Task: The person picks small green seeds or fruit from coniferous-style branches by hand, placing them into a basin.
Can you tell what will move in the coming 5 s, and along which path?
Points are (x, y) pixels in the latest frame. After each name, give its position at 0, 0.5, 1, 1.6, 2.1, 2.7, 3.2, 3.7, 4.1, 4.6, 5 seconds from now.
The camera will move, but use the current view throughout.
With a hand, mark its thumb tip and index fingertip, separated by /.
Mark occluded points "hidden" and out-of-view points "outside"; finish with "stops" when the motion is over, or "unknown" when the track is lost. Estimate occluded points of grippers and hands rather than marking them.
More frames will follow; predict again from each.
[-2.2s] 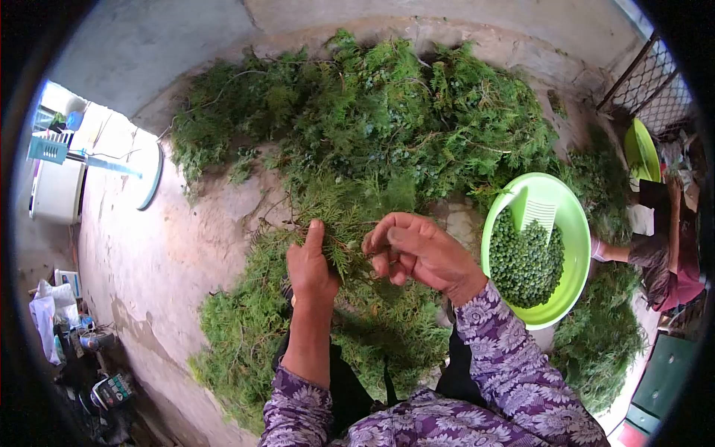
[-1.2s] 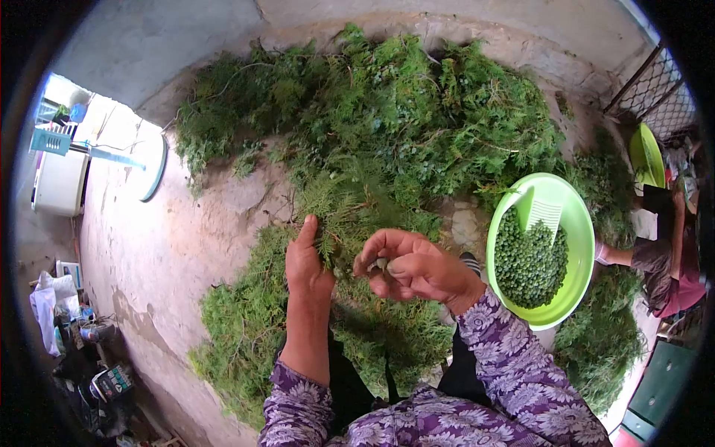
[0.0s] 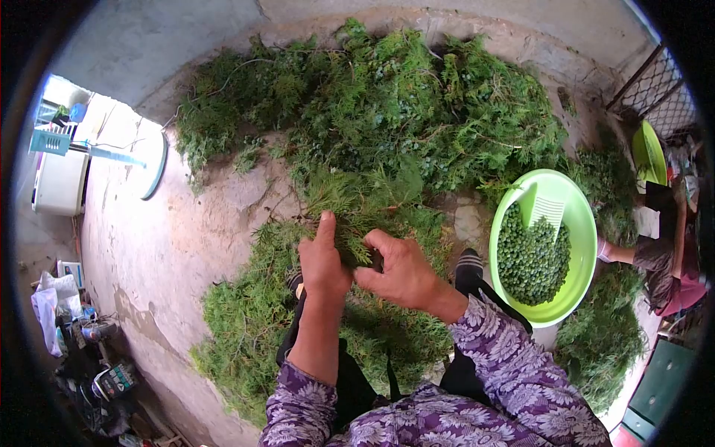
handful of small green seeds: hidden hidden hidden hidden hidden (395, 258) (386, 258) (383, 279) (404, 260) (382, 258) (383, 271)
left hand: (325, 214)/(333, 220) (319, 213)/(331, 217) (329, 212)/(343, 215) (325, 212)/(323, 227) (319, 212)/(325, 224) (328, 215)/(340, 219) (328, 219)/(340, 222) (330, 218)/(339, 224) (326, 219)/(332, 224) (321, 219)/(331, 223) (305, 217)/(312, 226)
right hand: (359, 272)/(368, 247) (369, 282)/(362, 278) (377, 255)/(381, 253) (362, 264)/(387, 258) (366, 304)/(365, 309) (381, 266)/(381, 251) (372, 266)/(375, 244) (368, 287)/(366, 276) (380, 268)/(376, 272) (366, 261)/(375, 246) (386, 261)/(374, 271)

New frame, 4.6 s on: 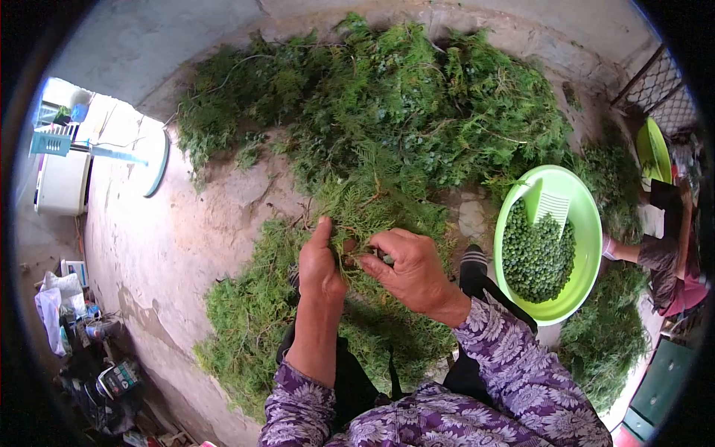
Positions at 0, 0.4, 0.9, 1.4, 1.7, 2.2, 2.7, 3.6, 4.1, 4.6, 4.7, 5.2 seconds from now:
green cypress branch: (364, 212) (352, 215) (358, 215) (347, 217) (346, 218) (347, 219) (355, 217) (356, 218) (348, 232) (321, 301) (320, 326) outside
handful of small green seeds: (384, 257) (384, 272) (388, 264) (391, 258) hidden hidden hidden (386, 273) (399, 267) (437, 326) (449, 348) hidden
left hand: (322, 216)/(333, 221) (306, 215)/(313, 223) (315, 214)/(322, 221) (303, 217)/(308, 225) (303, 216)/(308, 226) (302, 218)/(304, 228) (312, 216)/(315, 225) (318, 215)/(332, 223) (296, 216)/(307, 214) (275, 305)/(282, 302) (269, 337)/(277, 331) outside
right hand: (368, 260)/(377, 245) (388, 262)/(375, 272) (361, 281)/(370, 261) (385, 265)/(375, 266) (363, 265)/(365, 269) (351, 275)/(356, 279) (370, 247)/(357, 250) (367, 246)/(359, 251) (388, 249)/(388, 247) (428, 312)/(422, 308) (446, 334)/(440, 329) (594, 272)/(607, 254)

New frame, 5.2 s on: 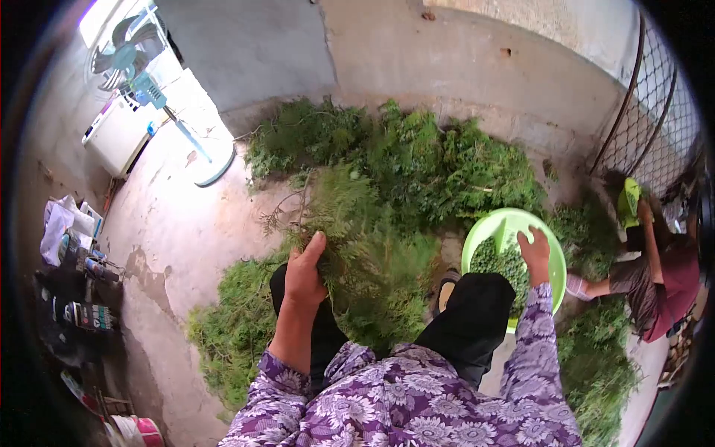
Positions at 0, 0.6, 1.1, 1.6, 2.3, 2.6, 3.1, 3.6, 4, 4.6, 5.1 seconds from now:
green cypress branch: (357, 248) (394, 270) (420, 282) (423, 281) (416, 280) (415, 272) (436, 269) (424, 256) (390, 265) (378, 279) (391, 291)
left hand: (321, 234)/(327, 229) (354, 268)/(355, 245) (395, 281)/(397, 261) (390, 280)/(389, 262) (376, 288)/(377, 266) (384, 275)/(378, 252) (427, 268)/(428, 245) (426, 265)/(405, 229) (406, 251)/(411, 245) (344, 231)/(367, 234) (344, 248)/(371, 248)
right hand: (521, 234)/(533, 226) (497, 225)/(488, 226) (454, 233)/(456, 217) (463, 242)/(463, 226) (525, 215)/(519, 214) (531, 233)/(533, 213) (414, 310)/(417, 262) (418, 284)/(419, 261) (407, 283)/(407, 263) (462, 267)/(458, 259) (460, 232)/(441, 229)

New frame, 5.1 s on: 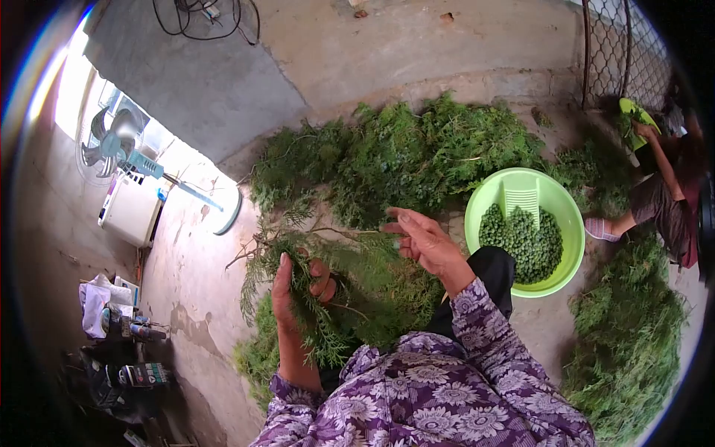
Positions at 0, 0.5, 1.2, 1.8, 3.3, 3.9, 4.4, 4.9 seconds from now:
green cypress branch: (333, 285) (334, 284) (319, 291) (298, 285) (313, 270) (320, 281) (329, 270) (312, 270)
left hand: (282, 257)/(302, 252) (280, 255)/(306, 253) (270, 263)/(281, 252) (246, 247)/(264, 251) (307, 248)/(320, 248) (288, 248)/(314, 245) (299, 248)/(319, 242) (281, 239)/(294, 240)
right hand: (404, 213)/(391, 216) (381, 245)/(373, 234) (372, 270)/(360, 249) (403, 275)/(384, 252) (351, 316)/(355, 306) (476, 213)/(475, 197) (471, 231)/(473, 224) (431, 259)/(435, 250)

